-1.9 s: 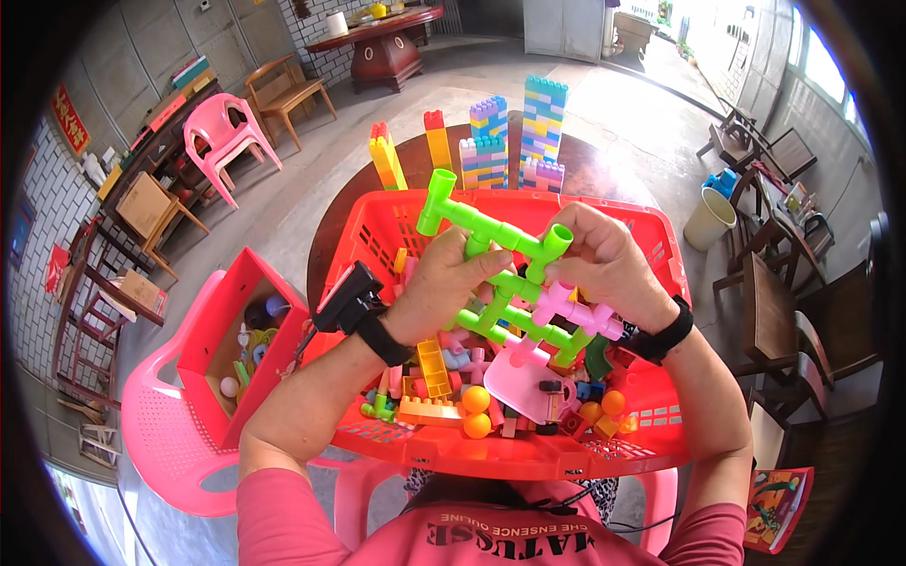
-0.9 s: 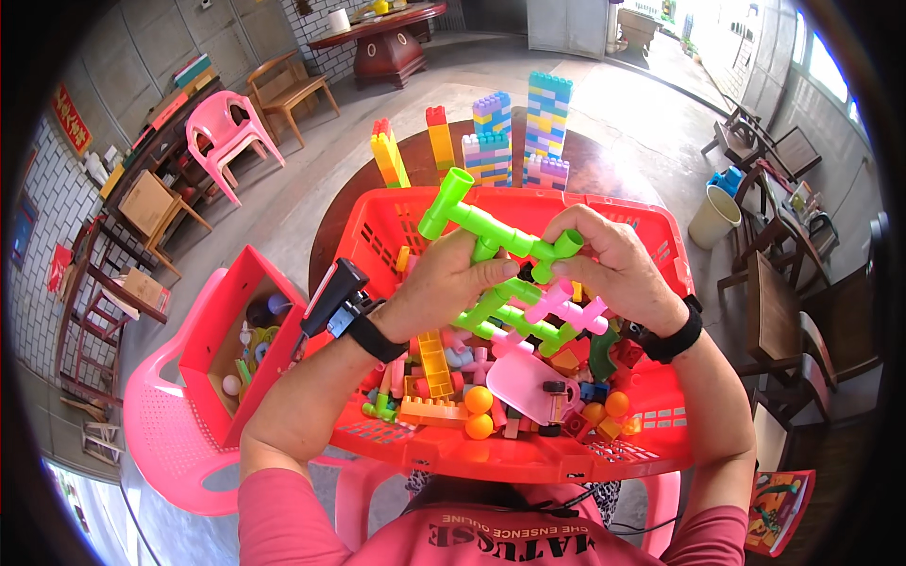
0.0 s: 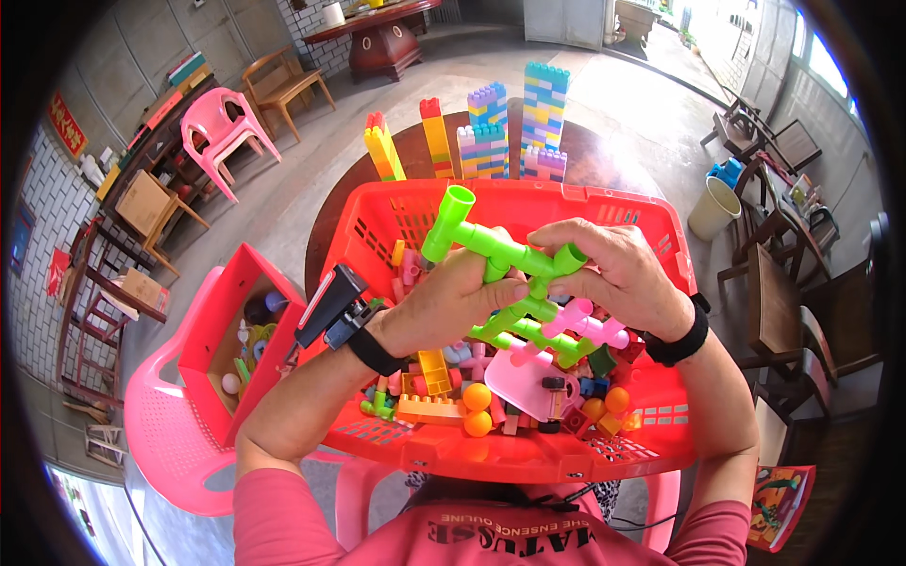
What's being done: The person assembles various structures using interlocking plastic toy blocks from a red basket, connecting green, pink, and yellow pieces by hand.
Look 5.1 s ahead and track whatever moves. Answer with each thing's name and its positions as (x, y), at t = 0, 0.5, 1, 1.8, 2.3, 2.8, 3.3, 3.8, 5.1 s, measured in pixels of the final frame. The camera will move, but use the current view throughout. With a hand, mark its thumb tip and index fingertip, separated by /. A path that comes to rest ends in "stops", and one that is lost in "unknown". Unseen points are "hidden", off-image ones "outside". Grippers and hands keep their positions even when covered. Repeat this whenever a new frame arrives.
green and pink pipe structure: (517, 294) (526, 292) (546, 212) (477, 149) (517, 200) (476, 168) (313, 127) (311, 240) (340, 211)
green T-shaped pipe piece: (556, 267) (553, 267) (604, 193) (533, 121) (580, 193) (530, 143) (327, 87) (330, 223) hidden
left hand: (531, 283)/(516, 282) (529, 289)/(521, 280) (477, 224)/(456, 174) (450, 199)/(454, 197) (479, 233)/(485, 219) (448, 196)/(453, 183) (308, 153)/(303, 150) (308, 251)/(309, 248) (450, 293)/(461, 282)
right hand: (553, 286)/(542, 245) (548, 287)/(533, 246) (595, 195)/(589, 182) (582, 205)/(576, 189) (559, 238)/(548, 234) (569, 236)/(565, 230) (568, 252)/(566, 243) (563, 273)/(562, 261) (550, 298)/(545, 282)

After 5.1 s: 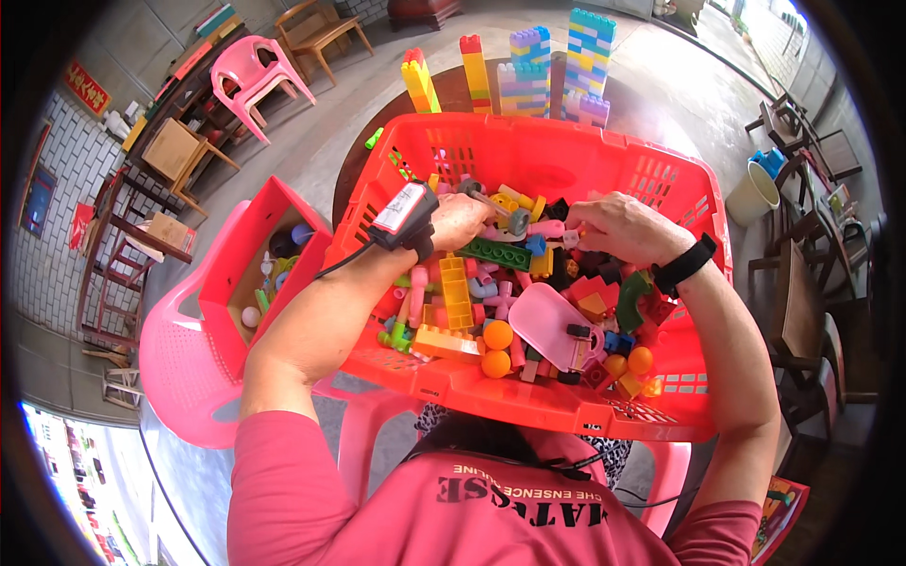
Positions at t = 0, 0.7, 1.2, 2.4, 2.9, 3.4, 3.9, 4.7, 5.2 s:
pink cross pipe piece: hidden (541, 224) (561, 221) (578, 200) (579, 192) (575, 204) (588, 219) (569, 210) (566, 216)
pink cross pipe piece: hidden hidden hidden (519, 254) (514, 176) (524, 192) (533, 210) (531, 201) (529, 212)
dark green flat plate: (494, 252) (491, 280) (493, 250) stops
left hand: (481, 229)/(492, 221) (535, 223)/(525, 210) (522, 283)/(523, 253) (515, 268)/(515, 251) (529, 191)/(529, 178) (536, 210)/(533, 198) (565, 234)/(551, 207) (542, 175)/(541, 198) (535, 192)/(537, 202)
right hand: (583, 242)/(580, 227) (569, 233)/(565, 201) (565, 221)/(562, 194) (587, 202)/(581, 179) (587, 197)/(581, 176) (576, 210)/(573, 189) (573, 205)/(577, 184) (570, 174)/(562, 168) (566, 198)/(564, 197)

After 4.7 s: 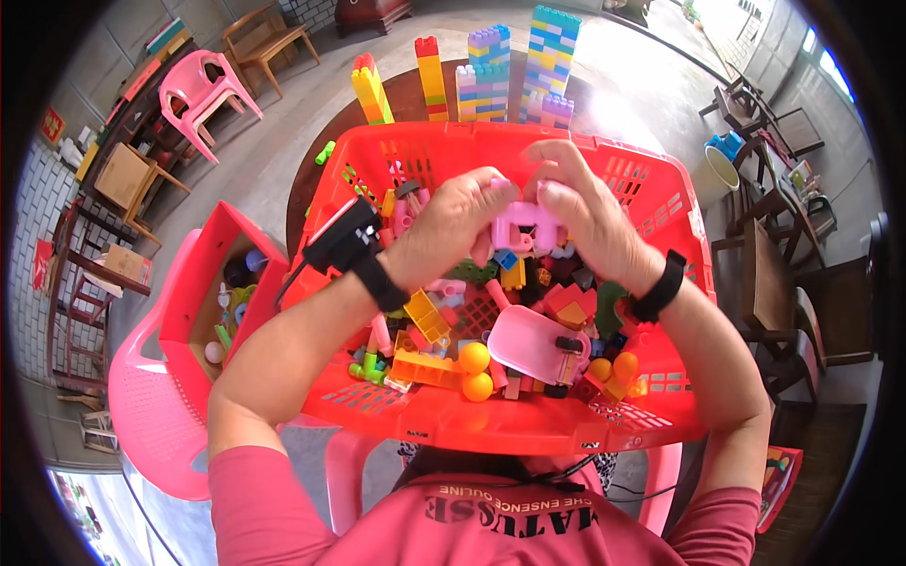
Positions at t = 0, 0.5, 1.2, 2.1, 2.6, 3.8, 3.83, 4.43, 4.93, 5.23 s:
pink cross pipe piece: (546, 224) (538, 227) (546, 219) (557, 217) (549, 248) (498, 213) (498, 213) (503, 218) (504, 222) (500, 215)
pink cross pipe piece: (504, 216) (499, 225) (502, 212) (515, 215) (506, 253) (535, 249) (535, 249) (518, 262) (522, 268) (513, 259)
pink cross pipe piece: hidden hidden hidden (472, 246) (534, 207) (547, 174) (546, 173) (565, 205) (555, 204) (550, 205)
left hand: (516, 188)/(514, 211) (505, 204)/(506, 214) (519, 222)/(512, 207) (458, 240)/(450, 232) (513, 209)/(507, 198) (525, 216)/(520, 215) (526, 214)/(520, 215) (537, 233)/(517, 227) (543, 235)/(511, 212) (536, 225)/(510, 207)
right hand: (547, 187)/(535, 178) (539, 209)/(535, 206) (543, 205)/(541, 206) (548, 211)/(548, 191) (539, 233)/(525, 204) (552, 186)/(541, 184) (551, 186)/(541, 181) (548, 230)/(553, 206) (540, 226)/(548, 204) (543, 211)/(546, 201)

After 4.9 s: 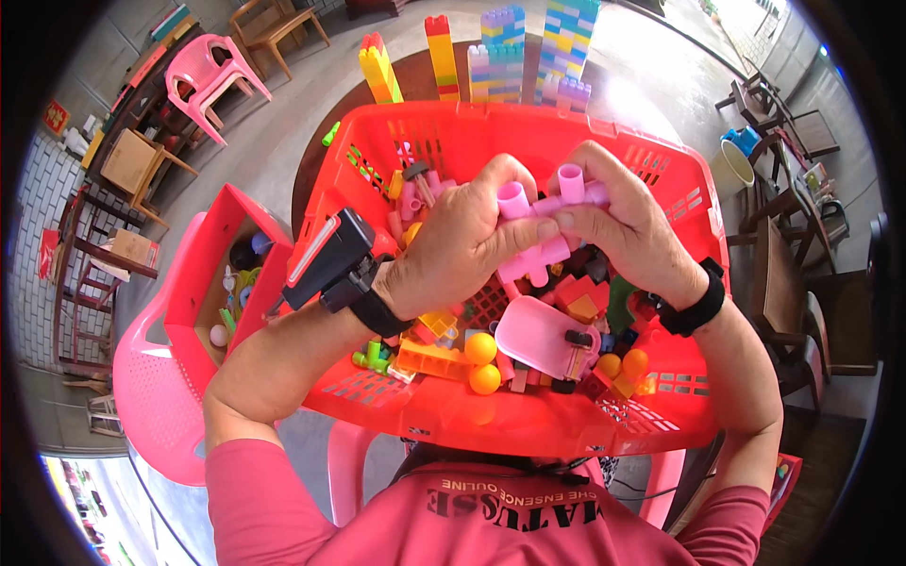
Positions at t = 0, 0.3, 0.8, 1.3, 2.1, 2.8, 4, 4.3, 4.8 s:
pink cross pipe piece: (517, 211) (512, 203) (505, 202) (460, 162) (457, 167) (458, 166) (471, 168) (466, 177) (470, 178)
pink cross pipe piece: (534, 260) (524, 251) (532, 242) (487, 190) (488, 194) (488, 191) (514, 176) (507, 184) (513, 187)
pink cross pipe piece: (572, 194) (566, 194) (556, 185) (501, 148) (493, 146) (492, 141) (482, 124) (481, 131) (487, 132)
pink toy wagon: (546, 338) (546, 338) (546, 338) (546, 338) (560, 235) (562, 211) stops
small red block: hidden hidden hidden hidden hidden hidden (571, 288) (571, 251) (542, 278)
left hand: (558, 227)/(524, 200) (550, 215)/(523, 194) (540, 214)/(527, 193) (502, 177)/(480, 157) (495, 173)/(480, 159) (496, 170)/(480, 155) (486, 149)/(497, 142) (480, 158)/(489, 154) (486, 159)/(497, 154)
right hand: (554, 216)/(564, 193) (558, 201)/(561, 190) (548, 201)/(556, 188) (541, 239)/(545, 213) (576, 195)/(571, 168) (586, 376)/(580, 368) (591, 297)/(572, 278) (578, 257)/(570, 240) (577, 298)/(567, 281)

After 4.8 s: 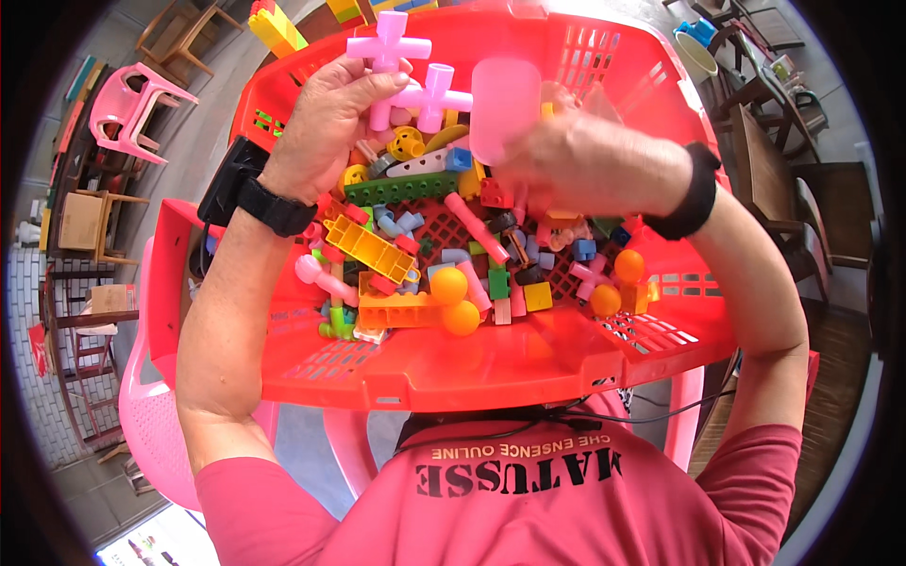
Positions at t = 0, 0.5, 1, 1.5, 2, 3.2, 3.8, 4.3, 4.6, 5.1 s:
pink cross pipe piece: (382, 102) (389, 92) (393, 97) (384, 97) (378, 93) (370, 72) (357, 70) (342, 57) (346, 56) (354, 51)
pink cross pipe piece: (435, 98) (440, 90) (442, 94) (433, 91) (426, 87) (428, 68) (429, 102) (402, 113) (394, 111) (381, 112)
pink cross pipe piece: (388, 47) (396, 40) (401, 43) (388, 43) (380, 43) (377, 19) (412, 20) (423, 19) (433, 28) (431, 30)
pink cross pipe piece: (590, 276) (573, 236) (546, 181) (504, 112) (422, 205) (437, 210) (502, 49) (487, 83) (486, 93) (478, 99)
left hand: (393, 75)/(407, 68) (404, 67)/(419, 56) (406, 69)/(423, 53) (396, 72)/(408, 58) (386, 65)/(400, 56) (389, 56)/(385, 40) (393, 64)/(384, 38) (383, 56)/(379, 34) (383, 58)/(378, 32) (339, 35)/(380, 33)
right hand: (544, 206)/(527, 188) (596, 283)/(597, 277) (591, 272)/(584, 269) (532, 101)/(527, 105) (510, 129)/(500, 117) (453, 203)/(449, 188) (524, 52)/(501, 5) (491, 86)/(477, 50) (476, 104)/(473, 78) (456, 106)/(449, 85)

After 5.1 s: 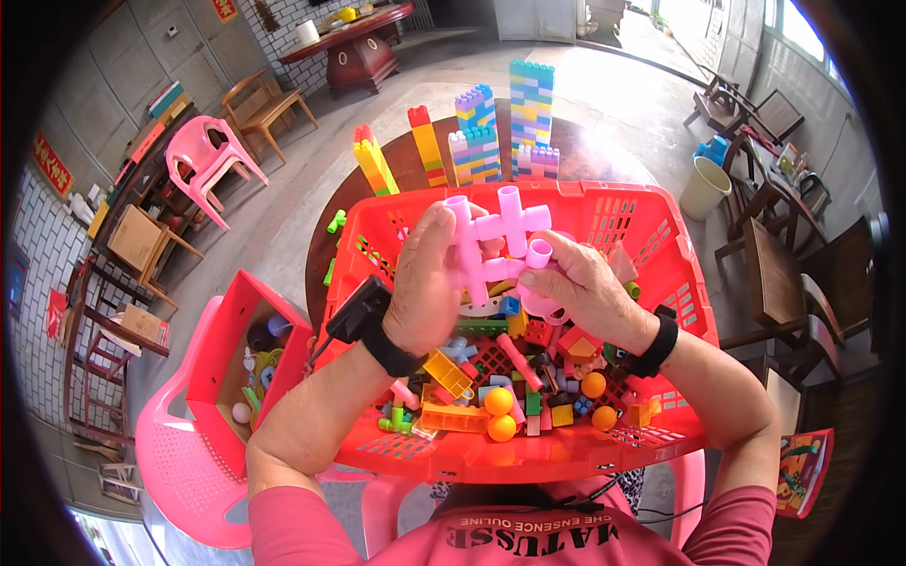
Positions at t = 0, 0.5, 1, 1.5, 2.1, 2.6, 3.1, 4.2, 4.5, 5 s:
pink cross pipe piece: (463, 226) (461, 258) (448, 237) (476, 262) (478, 277) (471, 262) (486, 280) hidden hidden (491, 302)
pink cross pipe piece: (476, 273) (484, 297) (496, 270) (515, 290) (523, 306) (518, 297) (532, 322) (562, 322) (562, 335) (536, 310)
pink cross pipe piece: (512, 221) (507, 255) (488, 208) (516, 242) (523, 274) (511, 241) (529, 257) (536, 278) (541, 290) (511, 247)
pink cross pipe piece: (534, 266) (536, 277) (555, 252) (558, 269) (562, 300) (562, 270) (580, 287) (599, 283) (581, 275) (557, 264)
left hand: (457, 215)/(478, 213) (492, 276)/(490, 255) (486, 239)/(478, 221) (514, 276)/(512, 252) (516, 294)/(518, 265) (513, 271)/(518, 247) (530, 294)/(537, 275) (547, 309)/(518, 265) (550, 318)/(523, 278) (523, 254)/(510, 236)
right hand: (521, 273)/(517, 256) (524, 293)/(531, 274) (537, 270)/(540, 247) (531, 286)/(534, 268) (536, 284)/(536, 274) (543, 281)/(551, 244) (545, 281)/(567, 247) (569, 291)/(579, 278) (573, 291)/(577, 282) (531, 276)/(542, 257)

